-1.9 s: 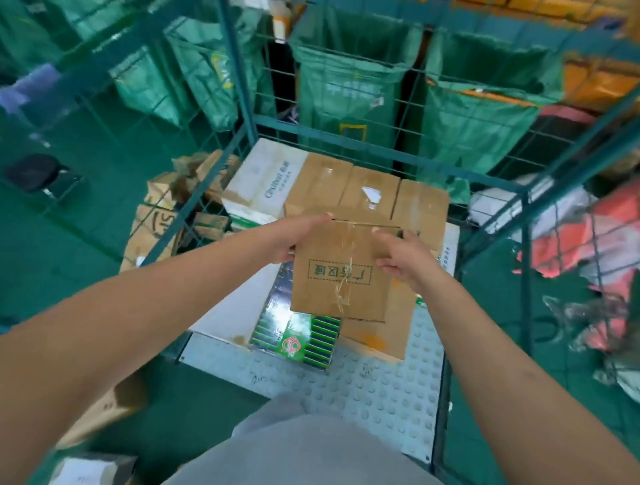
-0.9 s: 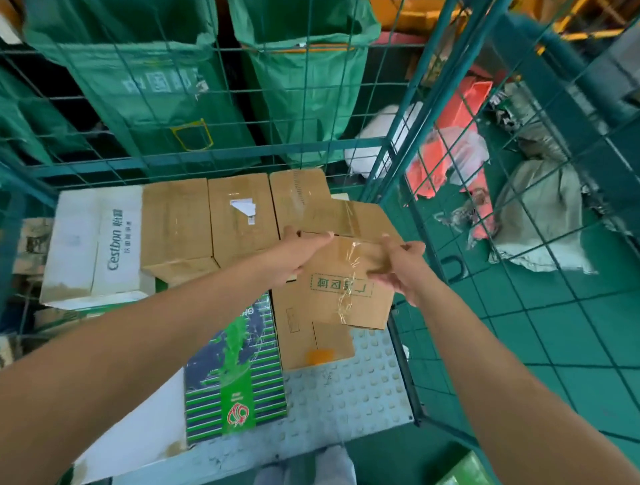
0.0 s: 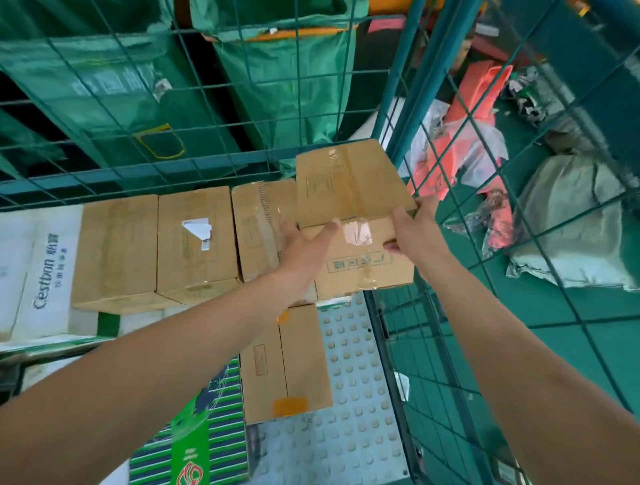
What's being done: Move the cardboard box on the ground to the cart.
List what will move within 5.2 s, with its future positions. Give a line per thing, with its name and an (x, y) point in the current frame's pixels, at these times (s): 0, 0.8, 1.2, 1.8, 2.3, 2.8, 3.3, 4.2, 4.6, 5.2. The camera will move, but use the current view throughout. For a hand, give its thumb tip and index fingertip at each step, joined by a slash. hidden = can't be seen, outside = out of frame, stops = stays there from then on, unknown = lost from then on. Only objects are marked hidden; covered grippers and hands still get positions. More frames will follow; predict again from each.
brown cardboard box with green stamped label: (355, 215) (342, 211) (342, 213) (341, 219) (342, 220) (347, 223) stops
left hand: (334, 218)/(304, 220) (338, 273)/(322, 254) (343, 271)/(327, 257) (324, 286)/(330, 247) (324, 288)/(323, 262) (320, 308)/(316, 296) (257, 477)/(271, 446) outside unknown

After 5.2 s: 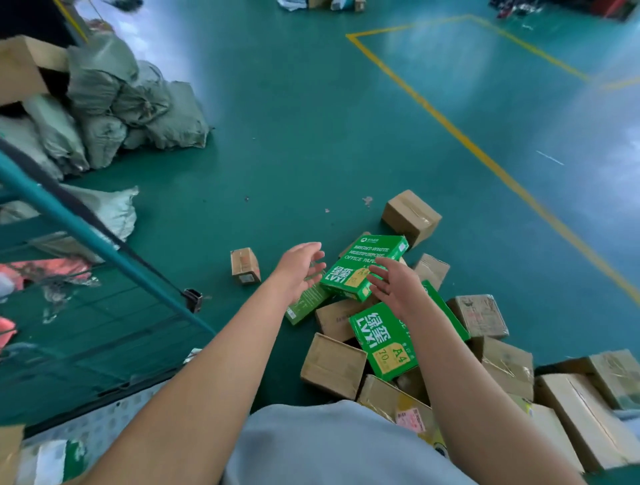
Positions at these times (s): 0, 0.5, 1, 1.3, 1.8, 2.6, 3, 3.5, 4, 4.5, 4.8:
left hand: (321, 247)/(322, 249) (347, 212)/(348, 215) (314, 153)/(317, 157) (301, 120)/(305, 125) (305, 93)/(308, 99) (402, 27)/(402, 33) (438, 37)/(437, 43) (452, 72)/(451, 76) (437, 141)/(437, 144) (419, 186)/(422, 187) (415, 197)/(414, 197)
right hand: (378, 261)/(373, 263) (407, 246)/(402, 249) (368, 186)/(366, 191) (350, 145)/(349, 150) (357, 114)/(356, 120) (425, 57)/(423, 63) (455, 69)/(452, 74) (457, 101)/(454, 103) (426, 160)/(423, 163) (402, 198)/(399, 203) (398, 202)/(394, 211)

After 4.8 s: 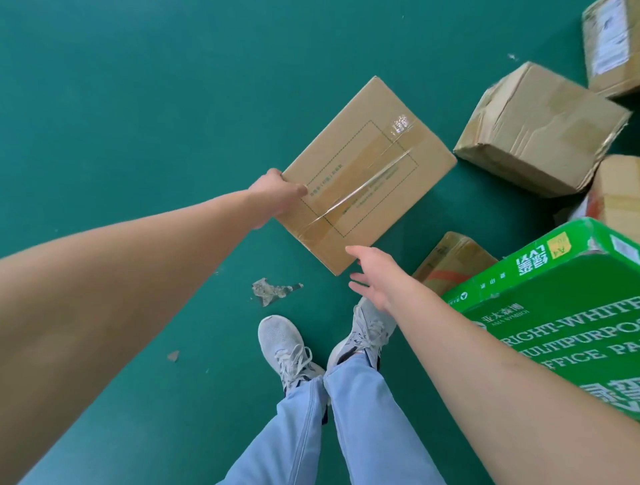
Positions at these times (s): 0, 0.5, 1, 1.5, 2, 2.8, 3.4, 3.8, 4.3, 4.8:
cardboard box with green stripe and QR code: (364, 175) (424, 171) hidden hidden hidden hidden hidden hidden hidden hidden
left hand: (304, 186)/(286, 184) (502, 7)/(401, 52) unknown
right hand: (347, 250)/(359, 251) (605, 102)/(544, 154) unknown

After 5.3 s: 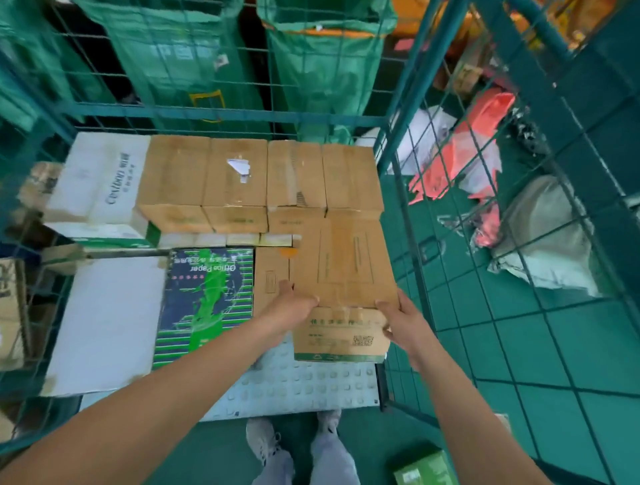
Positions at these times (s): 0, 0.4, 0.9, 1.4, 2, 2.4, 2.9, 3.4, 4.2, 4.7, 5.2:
cardboard box with green stripe and QR code: (345, 285) (358, 293) (360, 292) (356, 283) stops
left hand: (315, 296)/(289, 282) (337, 303)/(325, 298) (343, 303)/(334, 298) (347, 316)/(334, 298) (339, 315)/(328, 298) (300, 306)/(286, 287) (122, 338)/(113, 317) outside outside outside outside
right hand: (378, 300)/(395, 286) (387, 309)/(399, 296) (387, 309)/(391, 298) (372, 316)/(379, 301) (348, 312)/(353, 301) (313, 306)/(314, 291) (156, 348)/(157, 331) outside outside outside outside

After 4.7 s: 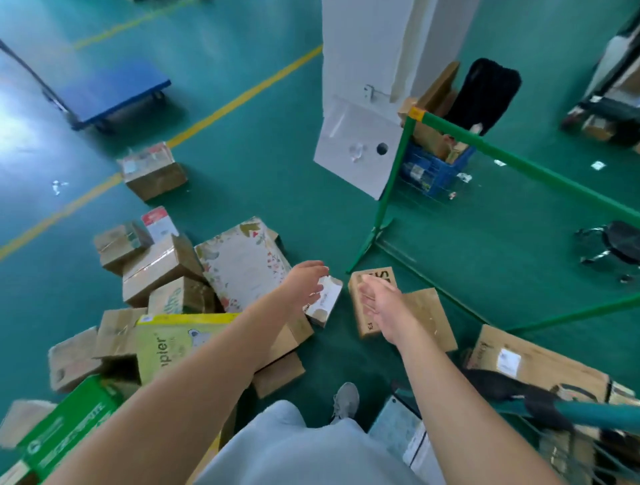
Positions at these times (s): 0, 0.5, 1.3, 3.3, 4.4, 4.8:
SF Express box with orange tape: (372, 298) (372, 298) (372, 298) (373, 284) outside outside
left hand: (324, 275)/(326, 269) (311, 268)/(315, 263) (332, 245)/(334, 244) (360, 249)/(351, 247) outside outside
right hand: (362, 278)/(358, 280) (350, 272)/(347, 274) (362, 275)/(362, 278) (392, 302)/(401, 322) outside outside

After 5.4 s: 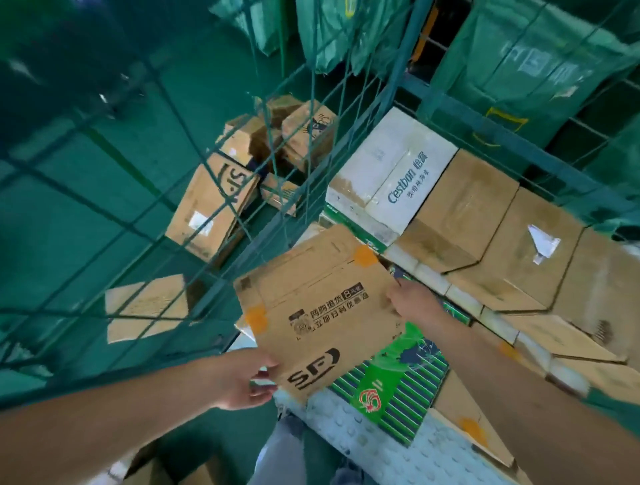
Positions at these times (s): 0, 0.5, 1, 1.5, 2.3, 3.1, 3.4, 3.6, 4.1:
SF Express box with orange tape: (318, 310) (324, 259) (321, 259) (324, 256) (326, 263) (326, 263) (326, 263) (326, 263) hidden
left hand: (276, 367)/(276, 371) (313, 301)/(313, 307) (292, 285)/(291, 294) (293, 283)/(290, 292) (298, 334)/(290, 342) outside outside outside outside
right hand: (393, 289)/(392, 299) (359, 284)/(380, 267) (349, 293)/(356, 284) (343, 296)/(361, 281) (326, 351)/(340, 336) outside outside outside outside

